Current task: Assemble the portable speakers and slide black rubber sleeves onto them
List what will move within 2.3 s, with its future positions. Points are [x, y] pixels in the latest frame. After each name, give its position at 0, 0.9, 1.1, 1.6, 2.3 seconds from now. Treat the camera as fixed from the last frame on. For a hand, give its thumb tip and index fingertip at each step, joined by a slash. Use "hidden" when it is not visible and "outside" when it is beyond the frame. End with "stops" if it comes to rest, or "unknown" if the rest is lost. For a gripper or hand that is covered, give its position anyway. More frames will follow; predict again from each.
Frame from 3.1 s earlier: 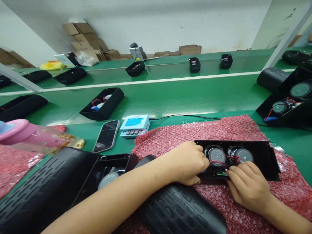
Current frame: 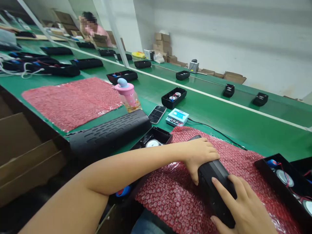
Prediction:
speaker in textured black rubber sleeve: [214, 184] [213, 179] [209, 175] stops
right hand: [215, 208]/[215, 180] [215, 199]/[211, 170] [209, 193]/[207, 169] [202, 187]/[205, 167] [208, 186]/[204, 165]

